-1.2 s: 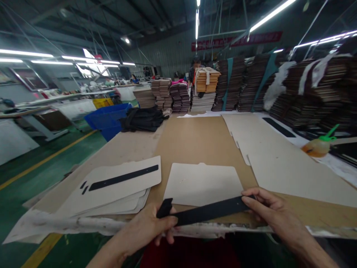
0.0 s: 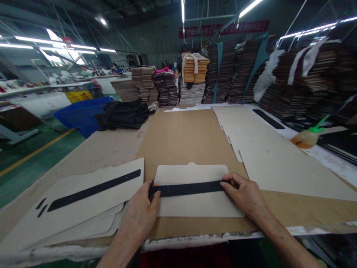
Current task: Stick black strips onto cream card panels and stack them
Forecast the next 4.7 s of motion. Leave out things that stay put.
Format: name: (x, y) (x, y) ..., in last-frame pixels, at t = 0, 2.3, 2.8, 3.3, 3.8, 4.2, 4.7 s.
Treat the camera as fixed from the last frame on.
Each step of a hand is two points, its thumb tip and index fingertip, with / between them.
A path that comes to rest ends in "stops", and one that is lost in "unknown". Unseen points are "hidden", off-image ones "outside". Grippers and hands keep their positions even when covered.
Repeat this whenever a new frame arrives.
cream card panel: (195, 191) (195, 191) (194, 191) (193, 191) (190, 168) (187, 133) (189, 116)
long black strip: (192, 188) (195, 187) (192, 187) (191, 188) (188, 165) (187, 131) (188, 115)
bunch of black strips: (151, 192) (161, 184) (168, 197) (162, 206) (175, 176) hidden hidden
left hand: (157, 189)/(157, 186) (158, 190)/(160, 183) (155, 201)/(169, 183) (173, 225)/(167, 189) (181, 185)/(172, 175) (178, 142)/(174, 139) (181, 122)/(179, 120)

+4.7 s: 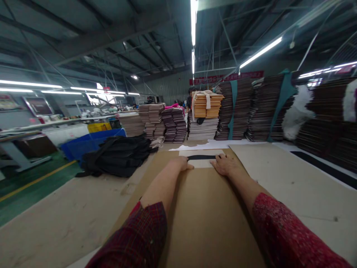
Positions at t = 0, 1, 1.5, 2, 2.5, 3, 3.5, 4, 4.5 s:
cream card panel: (321, 216) (321, 216) outside outside hidden hidden hidden hidden hidden
left hand: (191, 167)/(188, 163) (252, 253)/(239, 247) unknown
right hand: (211, 161)/(216, 158) outside unknown

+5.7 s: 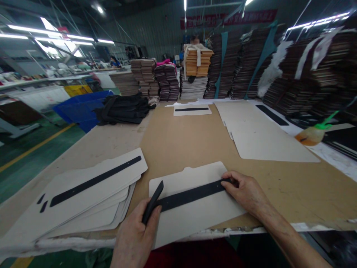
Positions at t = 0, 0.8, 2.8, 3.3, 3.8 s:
long black strip: (191, 195) (192, 195) (194, 197) (195, 197) (199, 195)
bunch of black strips: (152, 203) (154, 202) (158, 201) (159, 200) (172, 209)
left hand: (157, 206)/(156, 202) (158, 205)/(157, 202) (155, 212)/(158, 205) (156, 211)/(158, 207) (153, 223)/(170, 204)

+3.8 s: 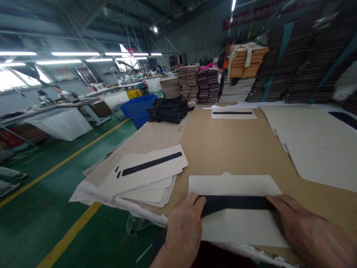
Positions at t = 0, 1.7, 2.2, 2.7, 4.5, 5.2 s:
cream card panel: (237, 208) hidden hidden (236, 168) (231, 114) (231, 114)
cream card panel: (326, 162) (326, 162) (326, 162) (326, 162) (326, 162) (334, 170)
long black strip: (239, 203) hidden hidden (236, 165) (231, 113) (231, 113)
bunch of black strips: (208, 207) hidden hidden hidden (209, 134) (306, 165)

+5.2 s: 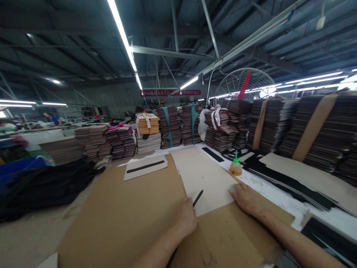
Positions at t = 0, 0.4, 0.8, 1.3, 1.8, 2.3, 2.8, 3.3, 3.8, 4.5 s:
cream card panel: (212, 192) outside outside outside stops
bunch of black strips: (197, 199) outside outside outside outside outside hidden outside outside outside
left hand: (192, 213)/(192, 202) outside outside unknown
right hand: (232, 192)/(235, 191) outside/(222, 259) outside outside outside outside outside (183, 267)/(186, 256) (186, 252)/(188, 246) (187, 250)/(188, 246)

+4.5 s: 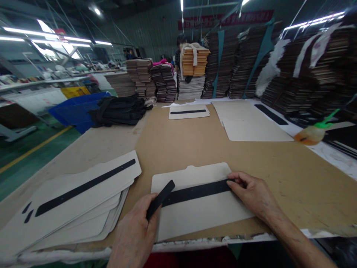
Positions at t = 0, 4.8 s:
cream card panel: (198, 197) (206, 150)
bunch of black strips: (160, 200) (179, 148)
left hand: (156, 204)/(159, 197) (153, 156)/(162, 156)

